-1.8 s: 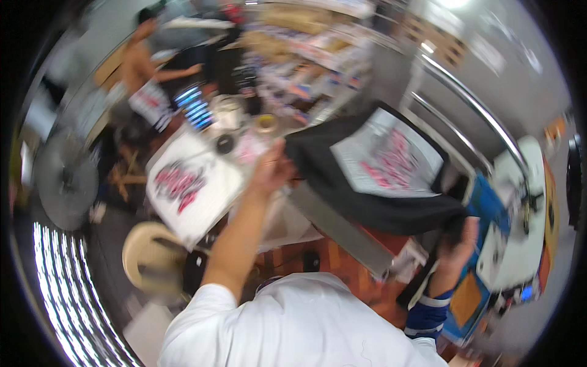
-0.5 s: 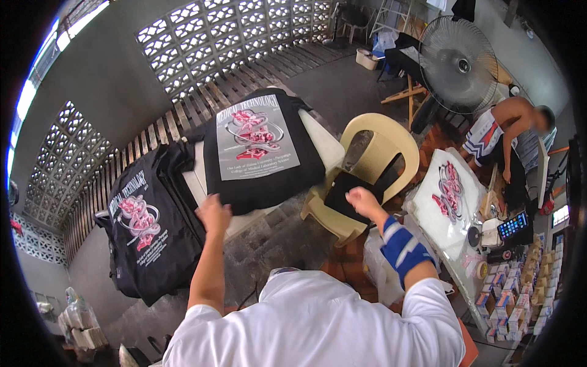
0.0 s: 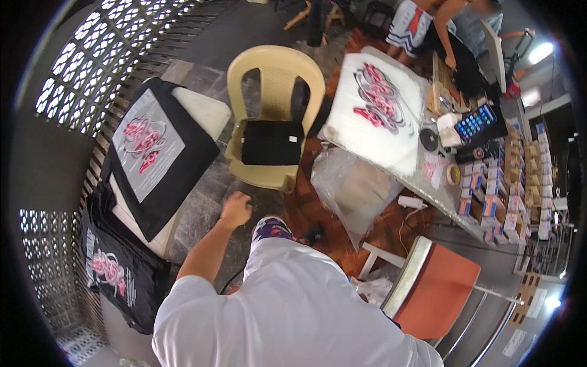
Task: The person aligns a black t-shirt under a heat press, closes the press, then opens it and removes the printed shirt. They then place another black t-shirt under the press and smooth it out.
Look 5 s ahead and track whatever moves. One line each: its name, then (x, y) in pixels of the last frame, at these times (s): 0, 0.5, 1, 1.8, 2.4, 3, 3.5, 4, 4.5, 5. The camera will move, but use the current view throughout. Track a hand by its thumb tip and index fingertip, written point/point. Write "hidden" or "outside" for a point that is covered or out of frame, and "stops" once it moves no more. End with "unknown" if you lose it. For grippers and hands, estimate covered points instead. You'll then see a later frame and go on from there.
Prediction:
plain black t-shirt: (271, 143) (271, 143) (274, 141) (368, 246) (314, 315) (306, 303) (337, 283) (349, 281) (388, 292) (417, 281)
beige paper insert sheet: hidden hidden hidden hidden hidden hidden (363, 232) (405, 203) hidden hidden
left hand: (248, 208)/(247, 200) (253, 155)/(246, 159) (264, 145)/(266, 144) (312, 218)/(318, 208) (324, 302)/(329, 301) (309, 287)/(312, 280) (333, 197)/(335, 196) (334, 265)/(350, 273) (415, 239)/(423, 246) (453, 274)/(455, 286)
right hand: (347, 288)/(350, 289) (312, 281)/(314, 284) (304, 249)/(306, 251) (353, 287)/(359, 285) (323, 337)/(327, 342) (311, 324)/(310, 333) (346, 313)/(345, 324) (362, 289)/(363, 296) (373, 352)/(371, 357) (407, 297)/(419, 296)

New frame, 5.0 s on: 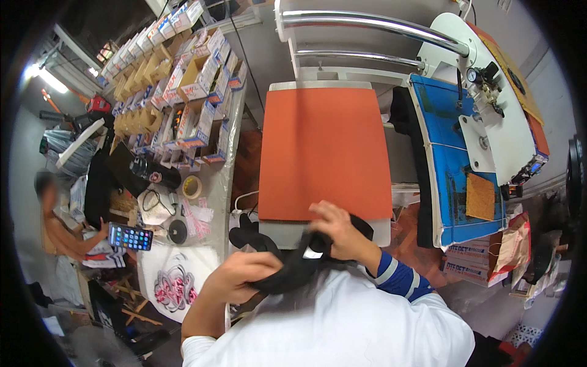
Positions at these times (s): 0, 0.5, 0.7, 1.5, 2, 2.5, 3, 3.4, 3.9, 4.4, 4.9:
plain black t-shirt: (298, 261) (303, 245) (298, 251) (311, 237) (325, 217) (364, 220) (325, 149) (324, 160) (327, 160) (322, 170) (322, 170)
left hand: (260, 285)/(272, 273) (209, 257)/(198, 248) (198, 243)/(190, 237) (206, 236)/(207, 231) (204, 194)/(206, 192) (173, 153)/(182, 146) (233, 74)/(229, 76) (250, 88)/(249, 90) (305, 156)/(300, 134) (294, 281)/(294, 276) (329, 288)/(324, 285)
right hand: (326, 242)/(320, 227) (408, 239)/(417, 230) (434, 239)/(443, 234) (432, 226)/(433, 220) (433, 203)/(429, 194) (466, 224)/(470, 228) (431, 75)/(433, 77) (390, 85)/(392, 88) (356, 154)/(365, 135) (365, 280)/(365, 282) (387, 278)/(379, 280)

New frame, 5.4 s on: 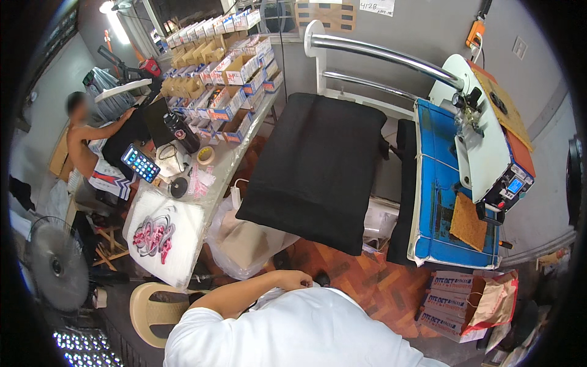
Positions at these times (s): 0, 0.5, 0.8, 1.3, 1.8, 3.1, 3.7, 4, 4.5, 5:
left hand: (306, 294)/(308, 291) (277, 288)/(280, 284) (247, 287)/(246, 288) (241, 299)/(241, 297) (239, 291)/(238, 286) (251, 287)/(253, 280) (260, 282)/(261, 277) (261, 284)/(261, 274) (265, 284)/(263, 274) (260, 278)/(257, 274)
right hand: (348, 273)/(346, 270) (340, 233)/(340, 227) (324, 207)/(327, 201) (310, 192)/(316, 185) (307, 193)/(313, 186) (312, 282)/(311, 276) (271, 281)/(269, 276) (267, 279)/(266, 280) (267, 277)/(269, 277) (259, 285)/(259, 276)

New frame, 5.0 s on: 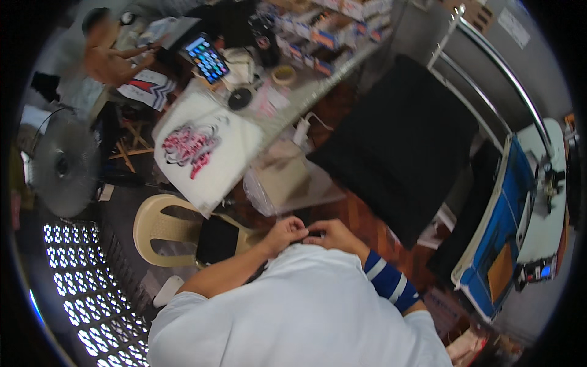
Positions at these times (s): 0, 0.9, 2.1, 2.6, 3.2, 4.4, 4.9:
left hand: (306, 234)/(303, 228) (312, 230)/(309, 228) (308, 233)/(305, 222) (314, 236)/(310, 230) (316, 241)/(313, 233) (327, 241)/(319, 239) (330, 242)/(325, 238)
right hand: (305, 243)/(307, 232) (328, 242)/(328, 237) (302, 223)/(301, 218) (315, 222)/(319, 223) (324, 220)/(322, 224) (325, 224)/(325, 231) (325, 222)/(325, 231)

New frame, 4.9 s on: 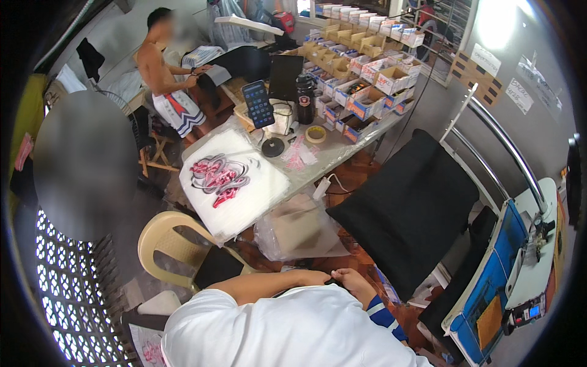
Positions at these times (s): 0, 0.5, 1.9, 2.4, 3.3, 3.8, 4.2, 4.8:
left hand: (332, 290)/(328, 287) (336, 279)/(331, 282) (335, 276)/(331, 284) (330, 277)/(325, 283) (330, 280)/(323, 282) (323, 285)/(322, 282) (319, 286)/(318, 286) (305, 267)/(297, 270)
right hand: (331, 272)/(330, 279) (332, 272)/(331, 280) (330, 270)/(333, 277) (340, 289)/(340, 295) (376, 302)/(380, 310) (363, 312)/(361, 317) (375, 297)/(371, 298) (367, 311)/(365, 312)

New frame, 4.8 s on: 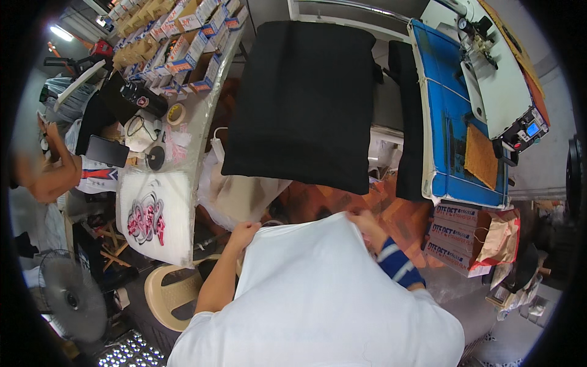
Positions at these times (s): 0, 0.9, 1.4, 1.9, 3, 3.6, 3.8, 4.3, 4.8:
left hand: (259, 227)/(257, 235) (236, 123)/(247, 128) (214, 132)/(218, 132) (223, 126)/(230, 125) (226, 135)/(230, 135) (218, 141)/(222, 138) (214, 137)/(217, 134) (218, 135)/(222, 137) (219, 138)/(229, 137)
right hand: (347, 218)/(347, 220) (381, 146)/(370, 151) (415, 120)/(417, 122) (490, 104)/(491, 104) (379, 146)/(370, 149) (396, 150)/(390, 152) (400, 156)/(395, 156) (401, 151)/(393, 154) (399, 160)/(394, 161)

